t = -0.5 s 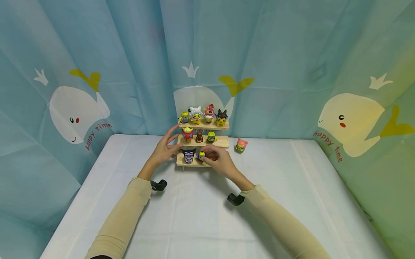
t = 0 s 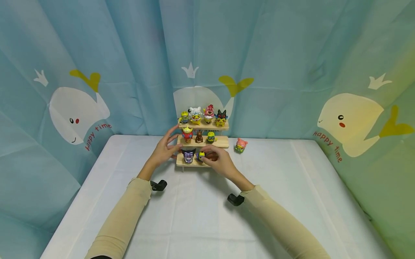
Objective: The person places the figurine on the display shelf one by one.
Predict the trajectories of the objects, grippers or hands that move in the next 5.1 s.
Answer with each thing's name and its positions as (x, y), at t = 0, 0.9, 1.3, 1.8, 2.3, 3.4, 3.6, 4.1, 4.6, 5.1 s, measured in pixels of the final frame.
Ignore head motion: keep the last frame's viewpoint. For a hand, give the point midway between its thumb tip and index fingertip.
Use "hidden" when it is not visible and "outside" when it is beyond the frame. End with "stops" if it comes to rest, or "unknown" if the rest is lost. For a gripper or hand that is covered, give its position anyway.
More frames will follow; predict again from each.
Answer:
right hand: (208, 155) (218, 157) (234, 156) (250, 153) (253, 150) (250, 140) stops

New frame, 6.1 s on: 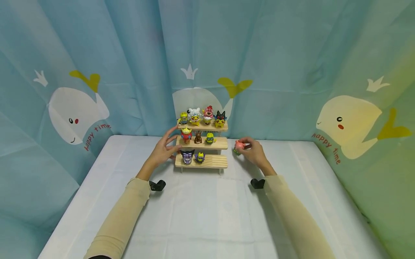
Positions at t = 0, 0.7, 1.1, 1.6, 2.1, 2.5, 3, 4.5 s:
pink and green figurine: (239, 147) (240, 148) (242, 148) (242, 150) (239, 152) (230, 154) (220, 156) (212, 157)
right hand: (246, 145) (247, 146) (249, 146) (250, 149) (245, 151) (237, 152) (226, 154) (219, 155)

